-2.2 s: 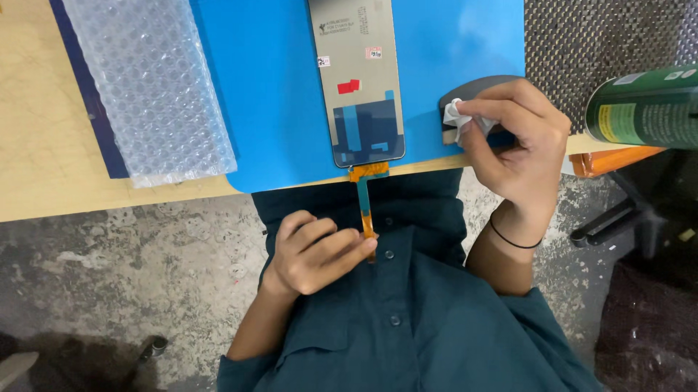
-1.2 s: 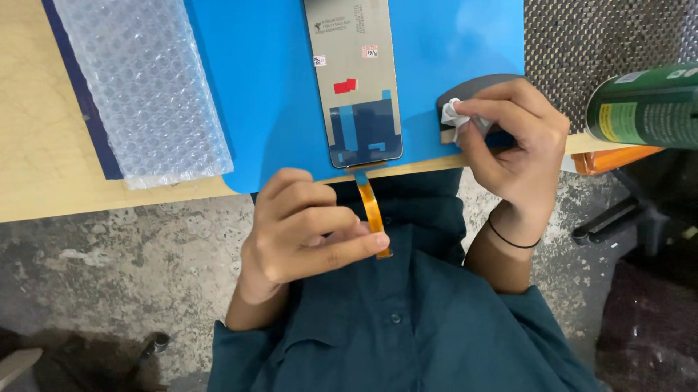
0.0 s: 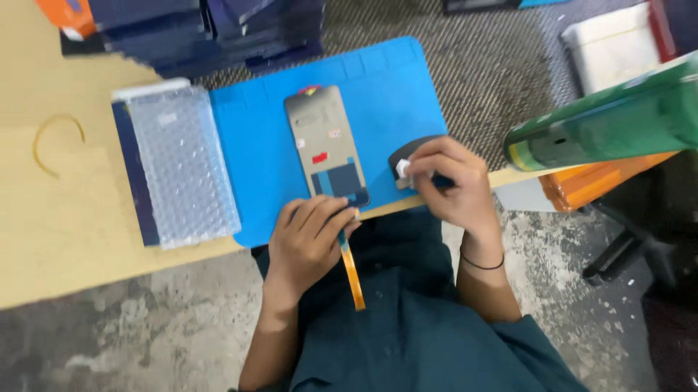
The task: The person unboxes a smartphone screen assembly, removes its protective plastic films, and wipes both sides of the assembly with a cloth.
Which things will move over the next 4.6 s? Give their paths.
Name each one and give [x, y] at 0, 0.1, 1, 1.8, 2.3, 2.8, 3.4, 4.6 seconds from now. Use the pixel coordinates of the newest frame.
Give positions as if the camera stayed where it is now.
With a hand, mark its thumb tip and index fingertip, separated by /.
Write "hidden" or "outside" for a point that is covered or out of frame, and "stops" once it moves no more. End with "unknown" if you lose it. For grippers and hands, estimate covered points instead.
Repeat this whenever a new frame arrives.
small white wiping cloth: [405, 169] [411, 165] outside [406, 136] [315, 136] [297, 129] [273, 120] [294, 163]
left hand: [355, 220]/[354, 210] [362, 225]/[357, 213] [351, 218]/[349, 205] [353, 221]/[347, 214] [346, 217]/[340, 211] stops
right hand: [413, 168]/[407, 172] [422, 167]/[415, 168] outside [415, 139]/[413, 129] [333, 130]/[331, 153] [312, 111]/[311, 134] [281, 114]/[276, 121] [302, 162]/[296, 161]

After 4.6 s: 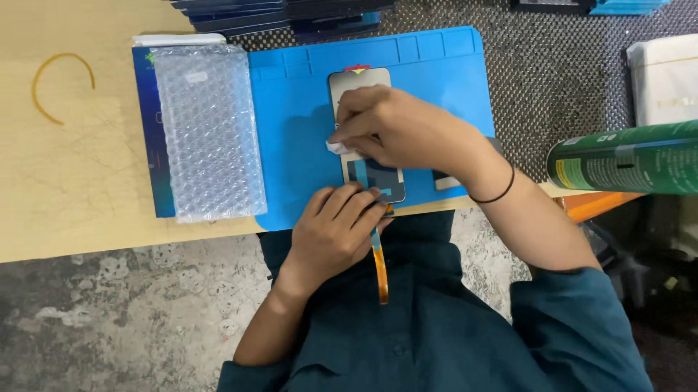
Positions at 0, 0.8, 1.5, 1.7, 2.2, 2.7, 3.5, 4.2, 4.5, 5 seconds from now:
small white wiping cloth: [337, 145] [384, 128] [380, 154] [345, 164] [345, 197] [379, 161] [385, 118] [358, 98] [338, 87] [329, 83]
left hand: [380, 214]/[385, 201] [387, 216]/[385, 202] [388, 217]/[382, 202] [383, 214]/[377, 208] [379, 218]/[368, 224] [379, 216]/[357, 233] [388, 221]/[375, 223] [383, 213]/[364, 220] stops
right hand: [346, 145]/[340, 143] [392, 127]/[386, 123] [391, 150]/[383, 151] [352, 161]/[347, 163] [357, 190]/[353, 197] [393, 164]/[382, 168] [394, 121]/[386, 115] [370, 98]/[365, 102] [349, 89]/[341, 89] [340, 83]/[335, 83]

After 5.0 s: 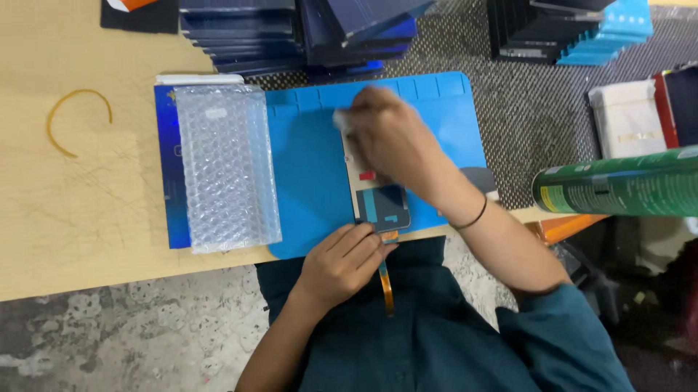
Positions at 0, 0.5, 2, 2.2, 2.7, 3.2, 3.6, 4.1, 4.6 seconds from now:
small white wiping cloth: [341, 120] [376, 148] [425, 175] [427, 177] [451, 174] [477, 170] stops
left hand: [394, 244]/[379, 245] [396, 244]/[383, 244] [396, 245]/[385, 245] [397, 245]/[387, 245] [385, 212]/[385, 201] [389, 172]/[380, 182] [363, 172]/[353, 184] [370, 177]/[370, 164] [367, 187]/[376, 169]
right hand: [353, 120]/[347, 120] [386, 144]/[377, 150] [434, 170]/[424, 167] [428, 176]/[409, 169] [419, 171]/[407, 169] [403, 272]/[407, 271] [399, 250]/[394, 244] [376, 239]/[376, 213] [376, 237]/[376, 212]

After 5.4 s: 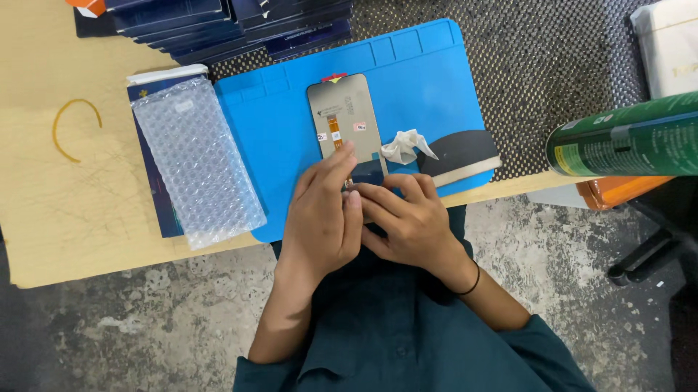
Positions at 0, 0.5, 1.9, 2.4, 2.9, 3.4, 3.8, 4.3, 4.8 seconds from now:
smartphone screen assembly with orange flex cable: [348, 144] [346, 142] [345, 157] [348, 154] [351, 152] [352, 157] [349, 158] [359, 196] [425, 204]
small piece of red tape: [351, 150] [358, 149] [342, 155] [342, 155] [342, 155] [342, 155] [342, 167] [345, 199] [402, 199]
left hand: [357, 192]/[357, 157] [371, 196]/[363, 158] [248, 174]/[201, 148] [388, 213]/[320, 176] [389, 212]/[323, 174] [397, 212]/[332, 180] [414, 214]/[331, 180] [398, 255]/[295, 215] [263, 184]/[143, 166]
right hand: [349, 221]/[351, 198] [352, 221]/[356, 201] [390, 155]/[398, 143] [337, 97]/[362, 77] [336, 88]/[364, 84] [334, 67]/[366, 79] [350, 62]/[359, 77] [421, 147]/[345, 48] [461, 223]/[457, 95]

